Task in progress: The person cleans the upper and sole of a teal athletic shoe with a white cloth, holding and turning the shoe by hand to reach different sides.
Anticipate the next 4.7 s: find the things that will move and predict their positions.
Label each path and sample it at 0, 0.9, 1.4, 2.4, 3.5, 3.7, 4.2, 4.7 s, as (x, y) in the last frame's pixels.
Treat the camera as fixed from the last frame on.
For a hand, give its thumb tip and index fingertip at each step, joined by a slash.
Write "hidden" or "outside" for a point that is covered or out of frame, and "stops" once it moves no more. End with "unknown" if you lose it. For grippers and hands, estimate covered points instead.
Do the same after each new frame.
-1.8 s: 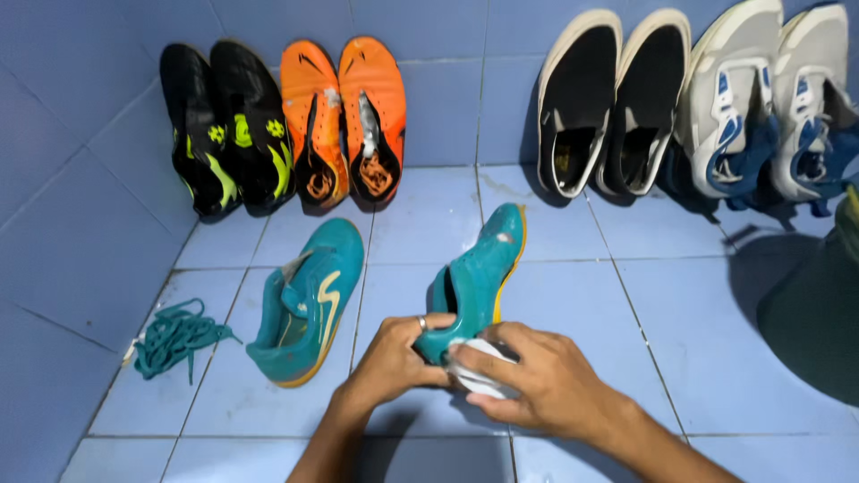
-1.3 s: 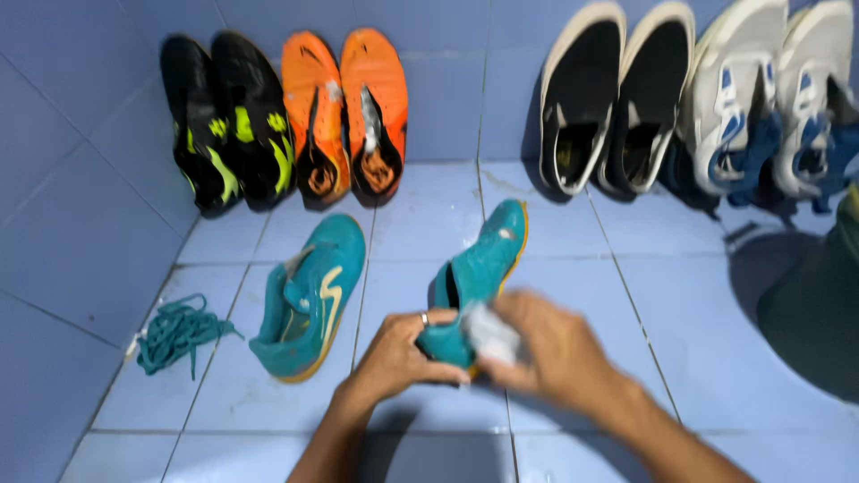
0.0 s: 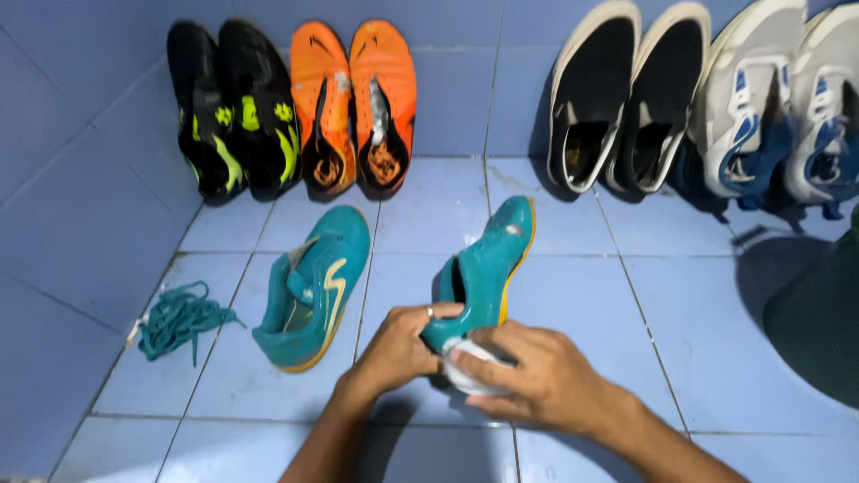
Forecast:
white scrub brush: (475, 368) (478, 356) (487, 331) (477, 353) (488, 327) (489, 350) (482, 349) (501, 319)
left hand: (458, 363)/(465, 315) (458, 372)/(460, 317) (472, 381)/(469, 318) (463, 371)/(462, 319) (475, 380)/(472, 319) (468, 379)/(465, 315) (468, 373)/(466, 318) (475, 380)/(472, 318)
right hand: (470, 401)/(455, 356) (468, 385)/(460, 340) (476, 357)/(475, 316) (467, 383)/(459, 341) (474, 352)/(474, 312) (482, 380)/(472, 338) (473, 380)/(466, 339) (486, 341)/(485, 300)

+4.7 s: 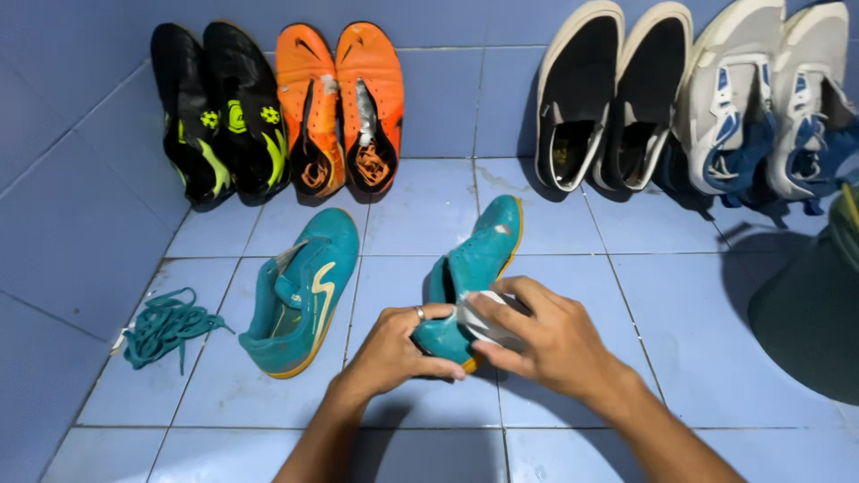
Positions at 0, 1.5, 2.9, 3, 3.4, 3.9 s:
white scrub brush: (490, 318) (484, 329) (466, 353) (478, 343) (480, 321) (478, 356)
right hand: (475, 340)/(473, 299) (479, 359)/(470, 312) (466, 386)/(449, 341) (476, 377)/(462, 330) (474, 349)/(466, 305) (475, 388)/(454, 344)

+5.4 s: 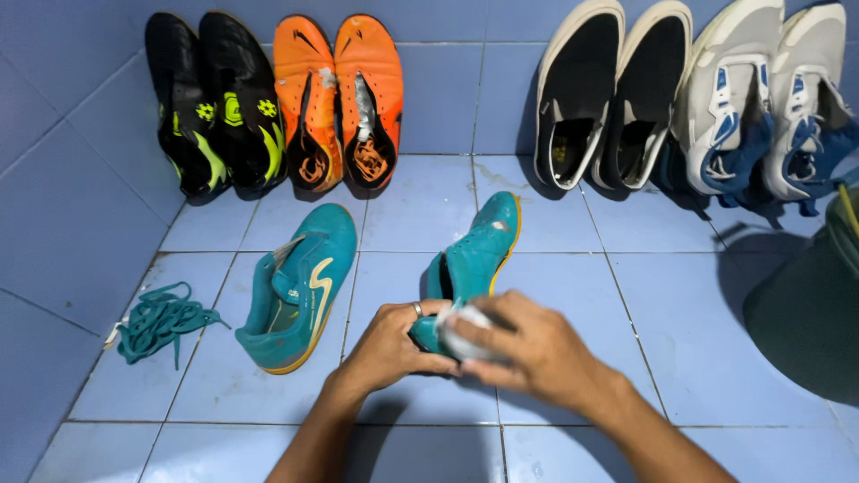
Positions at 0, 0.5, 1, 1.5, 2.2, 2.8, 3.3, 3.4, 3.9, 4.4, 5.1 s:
teal athletic shoe: (471, 267) (470, 269) (470, 269) (473, 269) (439, 297) (444, 352) (443, 342) (435, 344) (437, 339) (434, 329) (441, 309)
white scrub brush: (468, 333) (481, 321) (491, 345) (508, 338) (565, 313) (544, 311) (541, 282) (526, 301) (538, 275) (531, 289) (527, 289)
left hand: (462, 373)/(459, 320) (463, 376)/(460, 313) (461, 376)/(450, 312) (462, 376)/(451, 312) (488, 366)/(517, 301) (496, 357)/(497, 298) (480, 359)/(490, 291) (480, 362)/(489, 290) (473, 362)/(484, 291) (438, 381)/(432, 265) (445, 352)/(468, 259)
right hand: (465, 366)/(454, 323) (476, 345)/(465, 307) (483, 377)/(465, 331) (496, 370)/(488, 317) (545, 328)/(557, 279) (522, 332)/(532, 279) (522, 303)/(527, 253) (507, 323)/(515, 275) (521, 295)/(534, 252) (512, 309)/(525, 260) (510, 314)/(524, 267)

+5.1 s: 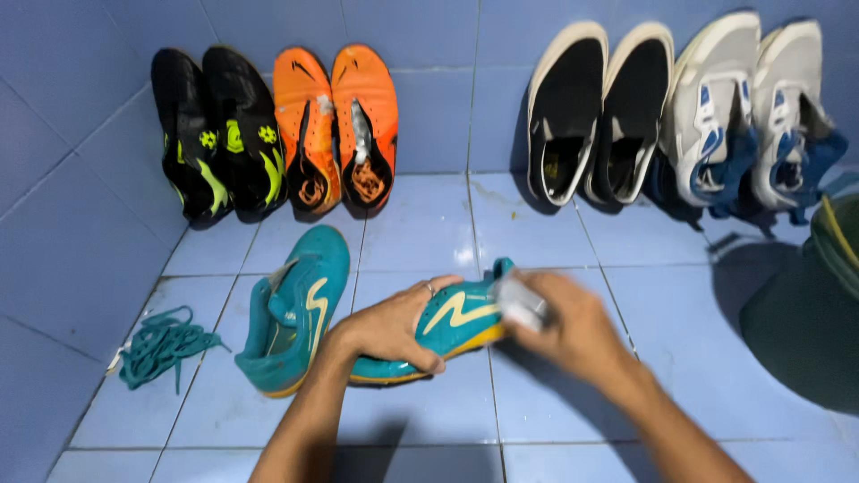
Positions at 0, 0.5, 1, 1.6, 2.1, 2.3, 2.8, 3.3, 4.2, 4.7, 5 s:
white scrub brush: (521, 303) (526, 275) (496, 300) (503, 293) (518, 316) (530, 288) (542, 273) (545, 284) (528, 262) (499, 263) (477, 280)
right hand: (506, 328)/(517, 281) (513, 297)/(517, 253) (484, 320)/(480, 271) (486, 310)/(488, 264) (505, 339)/(497, 292) (516, 310)/(521, 265) (527, 293)/(531, 249) (536, 310)/(531, 263) (516, 281)/(529, 238) (488, 281)/(494, 236) (467, 298)/(471, 256)

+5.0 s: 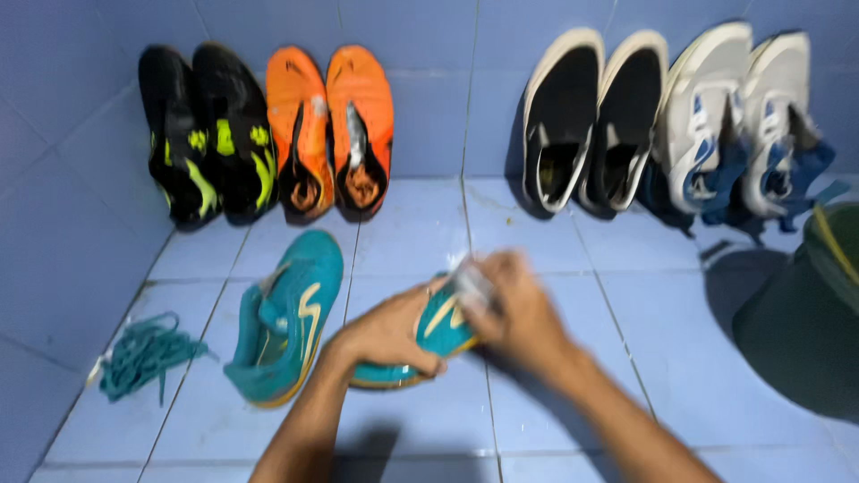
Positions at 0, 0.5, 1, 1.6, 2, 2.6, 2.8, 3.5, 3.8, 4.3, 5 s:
teal athletic shoe: (432, 325) (442, 324) (450, 326) (451, 342) (451, 339) stops
white scrub brush: (475, 287) (534, 261) (513, 294) (496, 314) (495, 322) (495, 308) (496, 306) (469, 346) (468, 352) (478, 345) (493, 357)
left hand: (451, 375)/(461, 276) (449, 374)/(452, 270) (461, 377)/(456, 271) (460, 321)/(455, 316) (455, 314)/(459, 319) stops
right hand: (465, 305)/(469, 262) (519, 279)/(529, 239) (500, 314)/(503, 267) (486, 342)/(478, 300) (489, 348)/(490, 299) (488, 334)/(494, 290) (483, 342)/(488, 300) (464, 374)/(461, 332) (459, 376)/(455, 335) (473, 370)/(470, 325) (487, 373)/(484, 331)

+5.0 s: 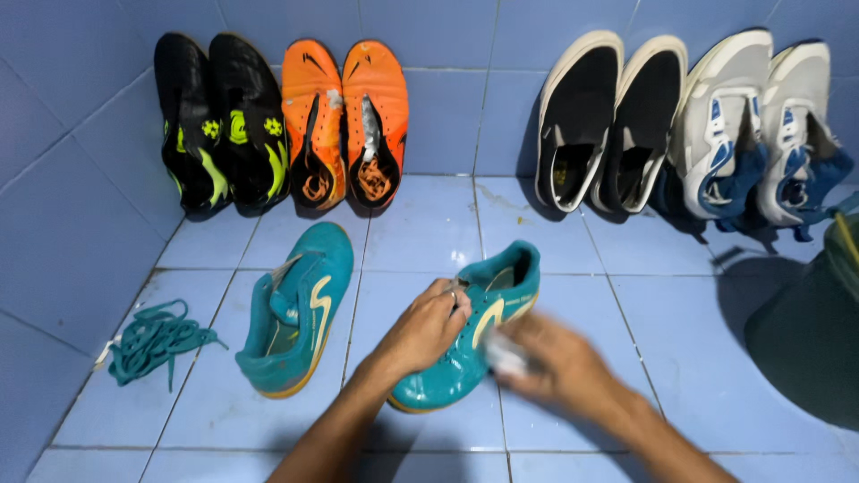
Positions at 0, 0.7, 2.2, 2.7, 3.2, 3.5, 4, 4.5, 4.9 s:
white scrub brush: (507, 354) (482, 374) (506, 315) (494, 336) (482, 366) (491, 355) (488, 362) (499, 346) (506, 353)
right hand: (501, 371)/(498, 328) (470, 399)/(464, 354) (500, 340)/(503, 306) (491, 357)/(488, 313) (471, 391)/(462, 346) (480, 383)/(470, 334) (475, 386)/(466, 344) (490, 369)/(483, 324) (494, 379)/(485, 329)

